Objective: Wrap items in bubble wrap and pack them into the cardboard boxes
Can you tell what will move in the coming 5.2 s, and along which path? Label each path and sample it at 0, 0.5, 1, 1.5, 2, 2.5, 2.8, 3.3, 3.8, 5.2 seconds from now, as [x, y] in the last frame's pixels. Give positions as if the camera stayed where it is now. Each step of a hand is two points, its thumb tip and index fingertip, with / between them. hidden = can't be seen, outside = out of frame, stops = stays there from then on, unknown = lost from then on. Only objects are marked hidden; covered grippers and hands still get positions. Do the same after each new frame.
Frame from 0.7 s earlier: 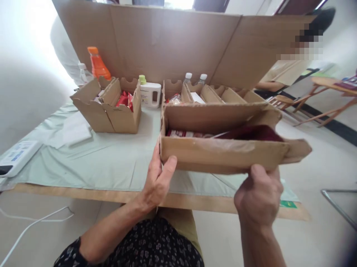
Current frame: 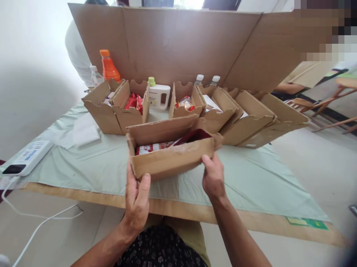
cardboard box with maroon and white pouch: [172, 150] [143, 140] [154, 132] [160, 112] [160, 95] stops
cardboard box with red snack bags: [133, 106] [133, 106] [133, 106] [133, 106] [133, 106] [129, 121] [169, 158] [188, 139] [186, 134] [186, 134]
small bubble wrap sheet: hidden hidden hidden hidden hidden hidden hidden hidden [86, 125] [170, 174]
folded bubble wrap wad: hidden hidden [165, 128] [168, 101] stops
left hand: [145, 173]/[132, 154] [157, 188]/[136, 163] [171, 183]/[158, 157] [168, 139]/[161, 120] [138, 163]/[140, 154] [104, 157]/[99, 149] [132, 173]/[115, 156] [157, 157]/[154, 144] [110, 146]/[108, 139] [150, 198]/[154, 189]
right hand: [203, 154]/[198, 144] [168, 116]/[170, 109] [176, 134]/[167, 132] [176, 136]/[170, 136] [153, 131]/[151, 122] [142, 134]/[139, 138] [214, 159]/[210, 150] [201, 162]/[202, 160] [199, 169]/[201, 160] [207, 194]/[191, 187]

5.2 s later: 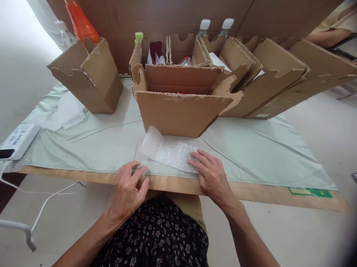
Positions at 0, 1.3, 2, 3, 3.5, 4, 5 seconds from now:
small bubble wrap sheet: [169, 151] [173, 156] [182, 173] [179, 164] [178, 164] [182, 165] [174, 166]
left hand: [145, 175]/[148, 166] [158, 161]/[163, 150] [158, 160]/[165, 155] [165, 178]/[169, 171] [171, 186]/[174, 177] [170, 164]/[172, 165] [174, 165]/[163, 146]
right hand: [206, 169]/[189, 162] [208, 160]/[204, 154] [197, 203]/[201, 181] [194, 185]/[198, 171] [192, 186]/[182, 185] [191, 177]/[189, 173] [187, 169]/[183, 163]

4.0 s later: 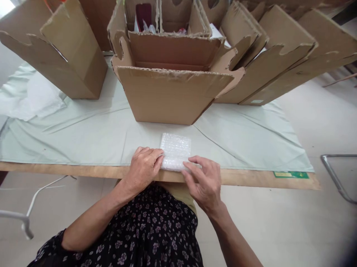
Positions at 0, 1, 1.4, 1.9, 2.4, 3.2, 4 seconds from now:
cardboard box with red snack bags: [170, 80] [170, 80] [170, 80] [174, 81] [168, 75] [182, 91] [105, 103]
small bubble wrap sheet: [175, 154] [167, 152] [181, 151] hidden hidden [207, 96] [145, 90]
left hand: [161, 154]/[164, 154] [165, 154]/[154, 135] [174, 146]/[166, 109] [145, 109]/[153, 99] [144, 108]/[151, 96] [156, 123]/[145, 98] [115, 157]/[89, 139]
right hand: [182, 166]/[181, 162] [179, 158]/[175, 153] [192, 157]/[188, 154] unknown

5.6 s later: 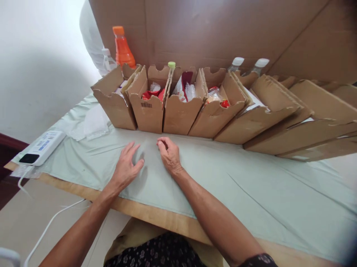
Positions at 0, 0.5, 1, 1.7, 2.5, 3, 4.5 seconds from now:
cardboard box with tissue packs: [116, 98] [116, 94] [125, 143] [236, 149] [232, 149] [232, 149] [220, 139]
long bubble wrap sheet: hidden [86, 125] [86, 125] [86, 125] [94, 123] [173, 222] [206, 197]
left hand: [142, 158]/[141, 145] [118, 156]/[107, 142] [93, 170]/[71, 155] [182, 163]/[182, 143] [86, 119]/[91, 119] outside [183, 149]/[180, 136]
right hand: [160, 141]/[156, 141] [116, 102]/[113, 101] [165, 154]/[159, 155] [250, 178]/[258, 168] [238, 184]/[239, 183] outside/[208, 219] [234, 158]/[236, 146]

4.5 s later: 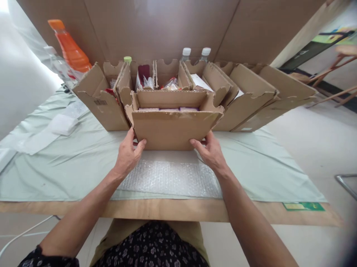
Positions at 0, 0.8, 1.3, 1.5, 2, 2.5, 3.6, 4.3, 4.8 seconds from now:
long bubble wrap sheet: [170, 177] [163, 178] [160, 178] [163, 179] [185, 184] [149, 177] [152, 177] [161, 181] [163, 179]
left hand: [144, 139]/[142, 127] [143, 193]/[145, 174] [145, 195]/[152, 178] [150, 196]/[155, 180] [185, 204]/[188, 189] [133, 173]/[135, 171] [144, 178]/[147, 163] [136, 181]/[134, 180] [137, 177]/[130, 167]
right hand: [188, 137]/[192, 127] [206, 187]/[206, 169] [192, 186]/[187, 172] [215, 180]/[215, 174] [228, 182]/[236, 172] [169, 185]/[165, 176] [173, 173]/[176, 165] [184, 178]/[188, 170] [190, 177]/[199, 163]

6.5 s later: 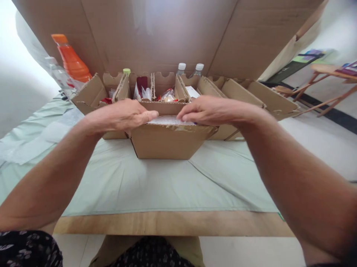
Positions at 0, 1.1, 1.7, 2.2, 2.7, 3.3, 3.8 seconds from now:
cardboard box with tissue packs: [167, 132] [135, 150] hidden [18, 171] [28, 149] [71, 106] [66, 107]
long bubble wrap sheet: [167, 120] [134, 131] [234, 120] [20, 157] [24, 140] [70, 96] [72, 95]
left hand: [155, 111]/[139, 123] [97, 177]/[71, 137] [164, 169]/[132, 101] outside [56, 176]/outside [86, 134]/[61, 121] [97, 144]/[94, 136]
right hand: [187, 117]/[183, 123] [192, 165]/[197, 131] [314, 170]/[350, 116] [68, 144]/[78, 122] [76, 150]/[83, 135] [100, 143]/[97, 139] [99, 147]/[94, 146]

